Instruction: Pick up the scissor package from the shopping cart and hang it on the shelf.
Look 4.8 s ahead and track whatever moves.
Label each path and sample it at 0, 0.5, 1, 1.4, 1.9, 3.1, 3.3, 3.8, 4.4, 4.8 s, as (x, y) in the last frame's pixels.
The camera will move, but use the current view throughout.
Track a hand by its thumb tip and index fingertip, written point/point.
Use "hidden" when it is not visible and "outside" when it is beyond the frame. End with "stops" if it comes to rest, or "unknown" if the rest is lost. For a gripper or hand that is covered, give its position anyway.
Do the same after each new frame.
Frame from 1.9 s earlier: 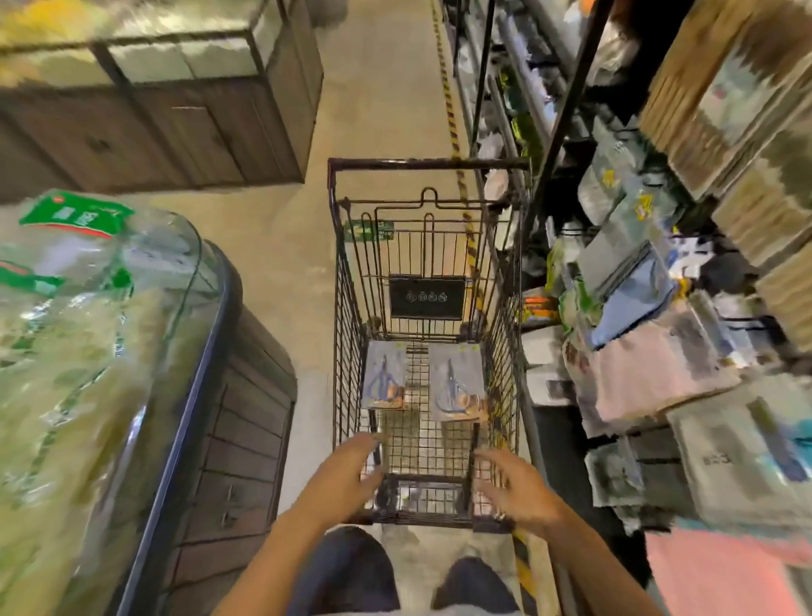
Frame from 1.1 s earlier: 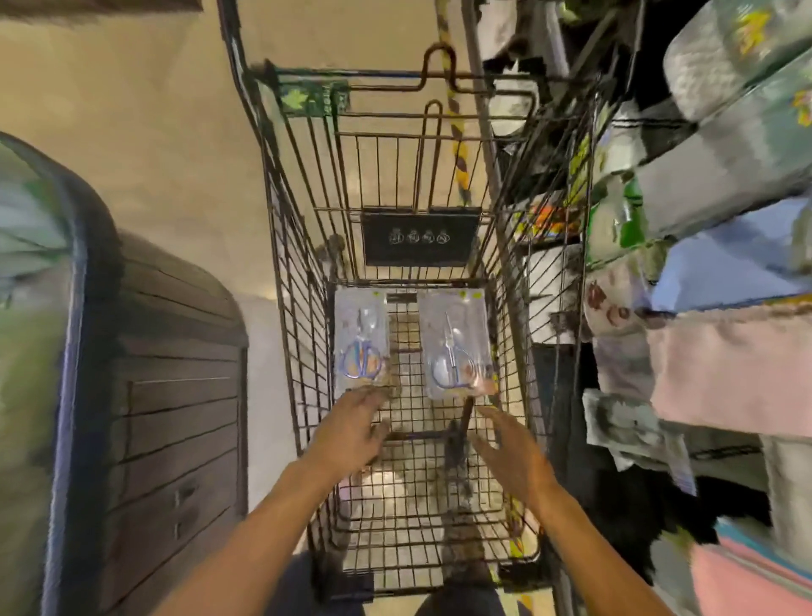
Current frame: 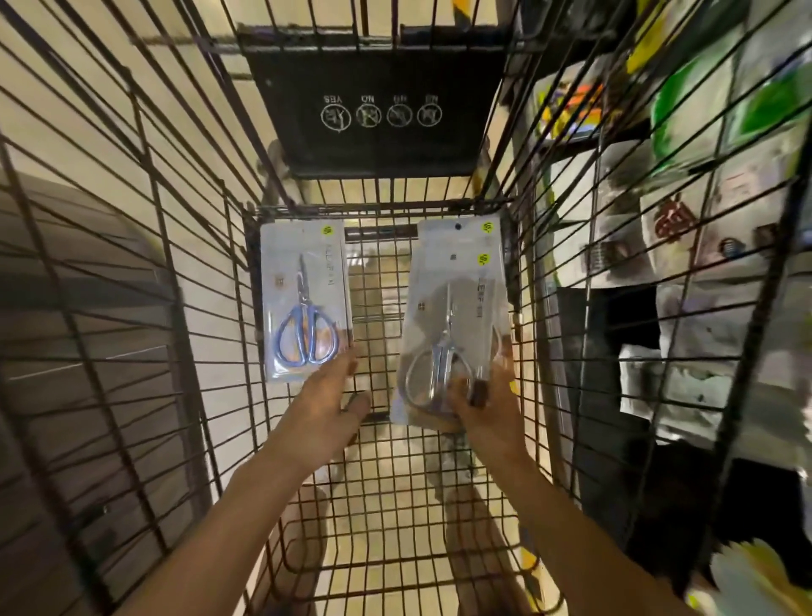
blue-handled scissors package: (447, 333) (378, 366) (355, 351) (351, 355) (350, 362) hidden hidden hidden hidden hidden
blue-handled scissors package: (467, 290) (467, 290) (463, 301) (446, 323) (446, 335) hidden hidden hidden hidden hidden
left hand: (368, 393)/(364, 345) (371, 388)/(339, 328) (343, 383)/(324, 314) (335, 385)/(309, 314) (334, 393)/(302, 325) unknown
right hand: (447, 389)/(473, 349) (430, 413)/(444, 372) (445, 327)/(494, 295) (422, 364)/(461, 346) (426, 372)/(481, 335) unknown

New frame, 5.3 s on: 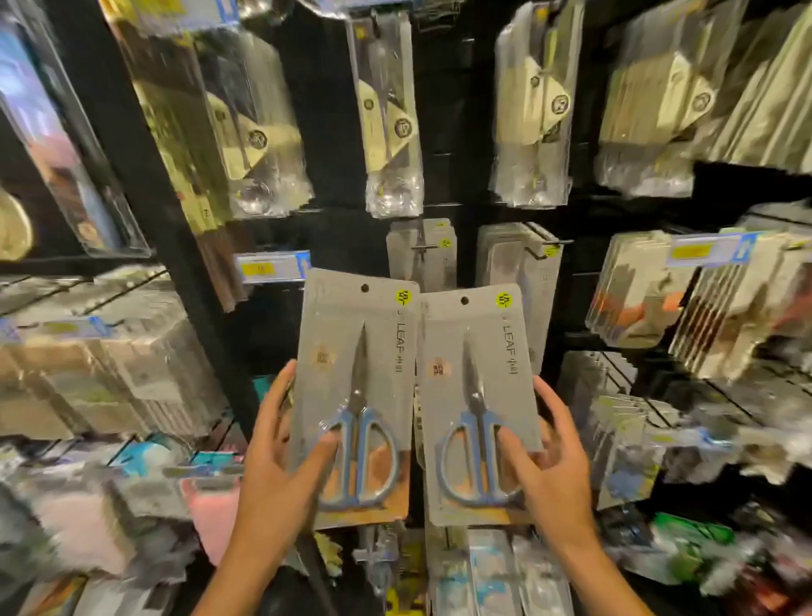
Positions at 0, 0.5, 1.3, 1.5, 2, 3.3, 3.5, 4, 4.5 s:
blue-handled scissors package: (357, 398) (336, 360) (327, 351) (319, 343) (329, 329) (381, 352) (415, 350) (429, 342) (427, 310)
blue-handled scissors package: (478, 404) (445, 361) (424, 350) (422, 347) (421, 310) (421, 244) stops
left hand: (340, 434)/(297, 363) (322, 391)/(279, 332) (311, 376)/(268, 324) (306, 373)/(263, 319) (315, 355)/(275, 301) (364, 389)/(332, 334) (396, 388)/(364, 330) (417, 371)/(380, 322) (416, 353)/(389, 304)
right hand: (505, 431)/(534, 380) (471, 383)/(492, 337) (446, 372)/(469, 332) (446, 366)/(469, 325) (437, 328)/(462, 293) (427, 374)/(429, 332) (457, 374)/(458, 335) (470, 360)/(470, 323) (434, 347)/(462, 295)

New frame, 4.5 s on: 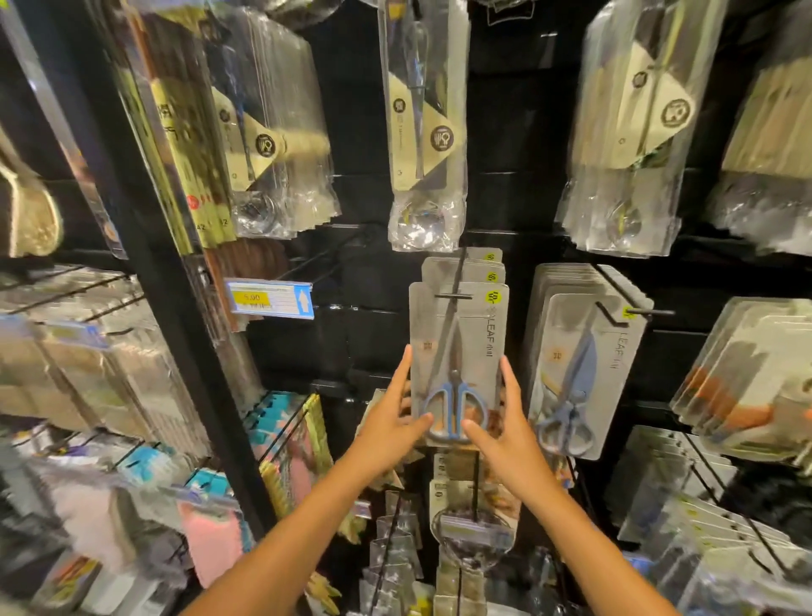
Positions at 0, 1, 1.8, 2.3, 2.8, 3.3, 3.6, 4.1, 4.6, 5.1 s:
blue-handled scissors package: (457, 363) (465, 327) stops
left hand: (436, 417)/(411, 349) (348, 525)/(356, 465) outside outside outside outside outside outside outside outside
right hand: (458, 414)/(504, 352) (406, 495)/(402, 458) outside outside outside outside outside outside outside outside

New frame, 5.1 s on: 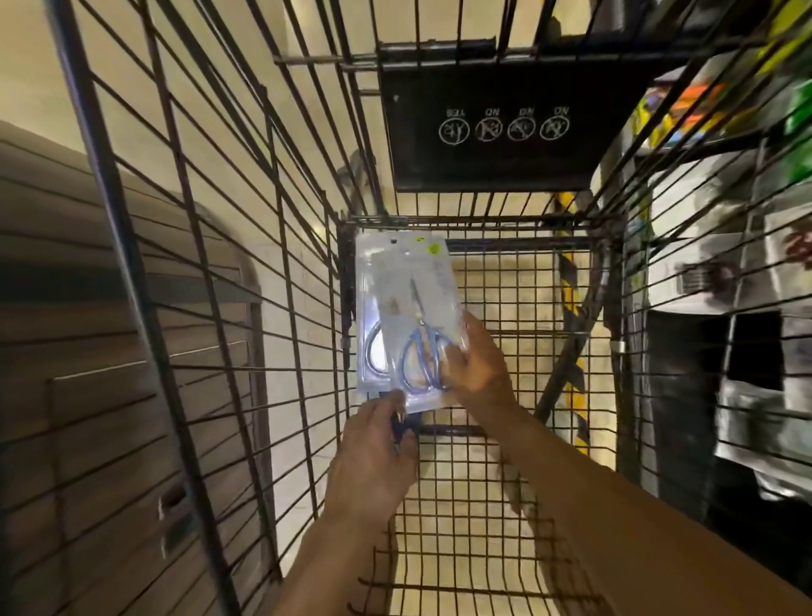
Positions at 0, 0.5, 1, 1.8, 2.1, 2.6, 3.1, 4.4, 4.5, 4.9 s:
blue-handled scissors package: (419, 323) (512, 340) (543, 354) outside hidden hidden hidden hidden hidden hidden
blue-handled scissors package: (378, 310) (396, 300) (414, 317) outside hidden hidden hidden hidden hidden hidden
left hand: (411, 431)/(410, 389) (432, 341)/(362, 311) (441, 363)/(392, 331) outside/(284, 562) unknown
right hand: (450, 344)/(448, 319) (541, 366)/(552, 332) (568, 380)/(589, 347) outside unknown

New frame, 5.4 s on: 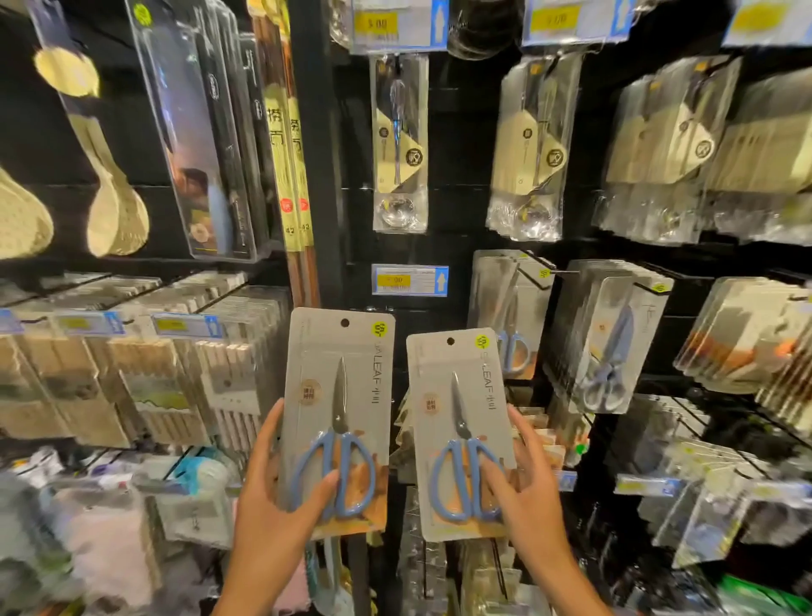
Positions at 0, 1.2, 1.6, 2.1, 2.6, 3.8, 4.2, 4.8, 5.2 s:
blue-handled scissors package: (462, 433) (411, 365) (410, 361) (411, 338) (415, 315) (403, 259) stops
blue-handled scissors package: (337, 422) (311, 395) (311, 393) (313, 378) (320, 360) (359, 393) (412, 400) (406, 377) (403, 361)
left hand: (338, 470)/(287, 396) (314, 444)/(257, 375) (315, 444)/(258, 374) (313, 429)/(261, 362) (317, 416)/(270, 346) (360, 441)/(306, 378) (340, 363)/(313, 319) (352, 322)/(323, 278) (353, 323)/(324, 279)
right hand: (483, 460)/(505, 408) (426, 388)/(452, 340) (421, 386)/(450, 344) (425, 358)/(451, 321) (422, 341)/(442, 308) (389, 439)/(413, 369) (435, 444)/(457, 384) (427, 409)/(448, 357) (426, 391)/(447, 340)

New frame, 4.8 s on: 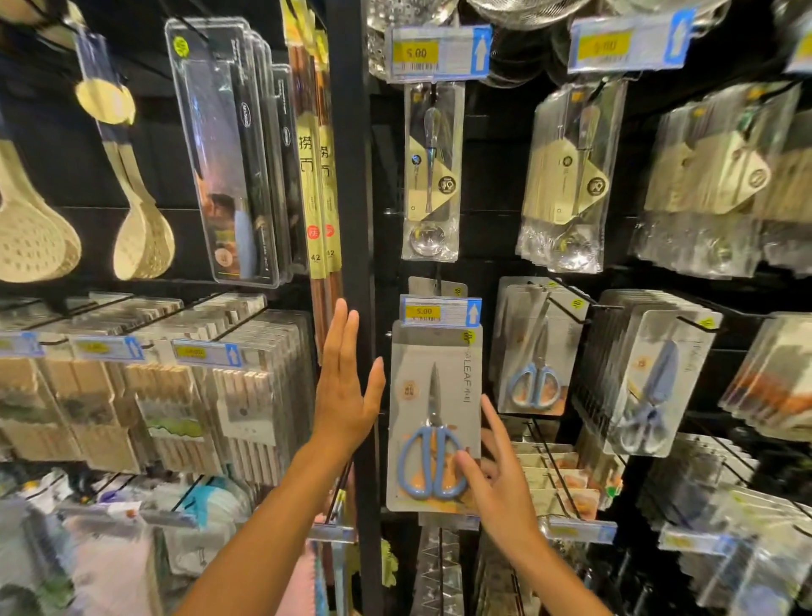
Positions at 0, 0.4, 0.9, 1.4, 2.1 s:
blue-handled scissors package: (435, 417) (432, 398) (435, 392) (433, 382) (434, 342)
right hand: (458, 452)/(481, 396) (457, 432)/(480, 377) (462, 428)/(482, 375) (457, 413)/(478, 368) (450, 369)/(468, 339)

